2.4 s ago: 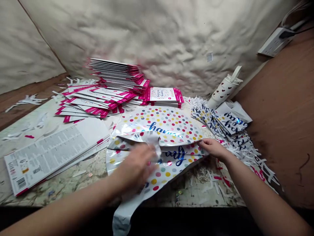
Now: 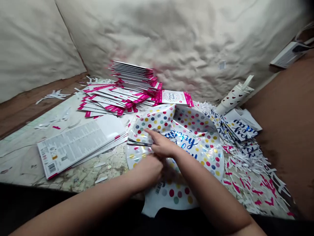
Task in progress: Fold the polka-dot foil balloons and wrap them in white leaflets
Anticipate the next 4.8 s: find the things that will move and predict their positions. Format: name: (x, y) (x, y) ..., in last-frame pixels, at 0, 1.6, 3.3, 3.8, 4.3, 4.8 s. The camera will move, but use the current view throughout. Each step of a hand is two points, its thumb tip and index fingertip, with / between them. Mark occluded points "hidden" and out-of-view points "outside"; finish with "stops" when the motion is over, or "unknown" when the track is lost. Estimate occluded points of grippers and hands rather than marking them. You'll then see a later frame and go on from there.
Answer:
polka-dot foil birthday balloon: (164, 125) hidden (185, 146) (175, 163) (174, 160) (181, 140)
left hand: (161, 164)/(162, 160) (155, 116)/(152, 114) (154, 121)/(148, 120) (173, 155)/(179, 144) (153, 136)/(160, 129) (171, 151)/(176, 147)

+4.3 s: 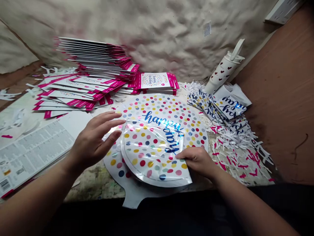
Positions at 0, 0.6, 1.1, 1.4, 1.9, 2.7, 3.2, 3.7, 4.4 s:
polka-dot foil birthday balloon: (155, 152) (159, 131) (147, 150) (148, 156) (148, 146) (143, 134) (144, 135) (156, 157) (151, 131)
left hand: (119, 133)/(127, 122) (151, 143)/(158, 138) (114, 116)/(116, 114) (154, 141)/(162, 130) (166, 144)/(169, 127) (144, 151)/(144, 135) (150, 158)/(147, 140) (147, 168)/(159, 156) (148, 138)/(142, 139)
right hand: (181, 160)/(175, 159) (188, 112)/(186, 108) (172, 167)/(161, 163) (177, 170)/(165, 155) (175, 165)/(165, 159) (171, 126)/(172, 131) (165, 148)/(160, 145) (171, 160)/(161, 154) (153, 130)/(150, 123)

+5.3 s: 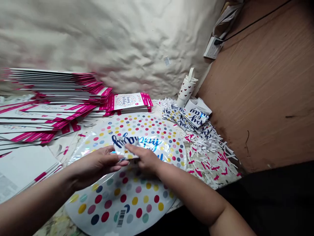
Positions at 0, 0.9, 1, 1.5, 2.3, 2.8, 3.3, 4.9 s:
polka-dot foil birthday balloon: (126, 148) (174, 113) (173, 117) (173, 117) (173, 117) (173, 117) (173, 117) hidden
polka-dot foil birthday balloon: (130, 176) (127, 159) (129, 162) (137, 161) (133, 167) (136, 165) (138, 166) (136, 147)
left hand: (125, 157)/(123, 150) (133, 211)/(140, 218) (135, 209)/(136, 216) (149, 204)/(137, 198) (106, 230)/(116, 189) (112, 225)/(124, 205) (107, 216)/(121, 207) (85, 160)/(86, 163)
right hand: (135, 158)/(128, 142) (179, 118)/(178, 114) (162, 162)/(155, 158) (158, 204)/(151, 193) (154, 194)/(155, 196) (153, 205)/(154, 205) (180, 197)/(161, 181) (179, 153)/(176, 154)

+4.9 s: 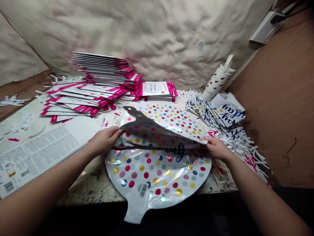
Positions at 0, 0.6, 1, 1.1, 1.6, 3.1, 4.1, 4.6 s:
polka-dot foil birthday balloon: (159, 131) (152, 123) (154, 124) (153, 124) (152, 126) (148, 118) (154, 123) (160, 127)
polka-dot foil birthday balloon: (158, 170) (158, 170) (158, 170) (158, 170) (158, 170) (158, 170) (157, 151) hidden
left hand: (121, 133)/(120, 135) (140, 152)/(133, 134) (140, 152)/(133, 134) (142, 151)/(134, 133) (156, 157)/(150, 138) (121, 151)/(130, 144) (135, 158)/(128, 132) unknown
right hand: (201, 145)/(197, 146) (186, 112)/(194, 110) (163, 150)/(164, 134) (195, 142)/(198, 132) (201, 133)/(197, 134) (134, 142)/(125, 134) unknown

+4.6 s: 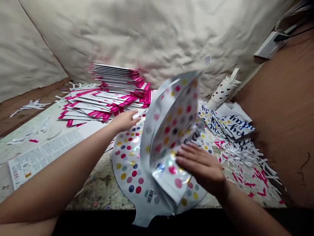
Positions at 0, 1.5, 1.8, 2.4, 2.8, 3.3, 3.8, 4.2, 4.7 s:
polka-dot foil birthday balloon: (172, 134) (158, 146) (162, 145) (164, 141) (167, 154) (167, 165) (168, 146) (163, 144) (160, 140)
right hand: (190, 163)/(181, 157) (188, 157)/(187, 166) (185, 142)/(184, 148) (181, 160)/(175, 151) (185, 174)/(180, 159) (183, 174)/(172, 170) (180, 141)/(180, 147) (162, 144)/(158, 137) (163, 141)/(161, 131)

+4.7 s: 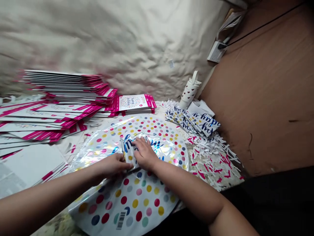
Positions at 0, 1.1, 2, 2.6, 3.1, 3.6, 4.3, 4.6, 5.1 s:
polka-dot foil birthday balloon: (133, 151) (177, 114) (177, 117) (177, 117) hidden hidden hidden hidden hidden
polka-dot foil birthday balloon: (132, 178) (131, 164) (138, 166) (131, 175) (133, 149) (122, 148) (125, 147) (128, 141) (128, 140)
polka-dot foil birthday balloon: hidden hidden (84, 189) (84, 189) (133, 156) (124, 208) (121, 199) stops
left hand: (136, 165)/(127, 167) (148, 209)/(158, 208) (103, 220)/(119, 200) (93, 222)/(105, 218) (93, 154)/(92, 150) (89, 226)/(111, 214) (117, 189)/(107, 161) (124, 181)/(115, 156) (127, 173)/(116, 152)
right hand: (134, 152)/(132, 142) (183, 126)/(180, 120) (165, 180)/(158, 181) (186, 179)/(175, 167) (177, 155)/(175, 155) (175, 150)/(176, 150) (167, 137)/(171, 140) (171, 126)/(179, 125) (173, 149)/(175, 139)

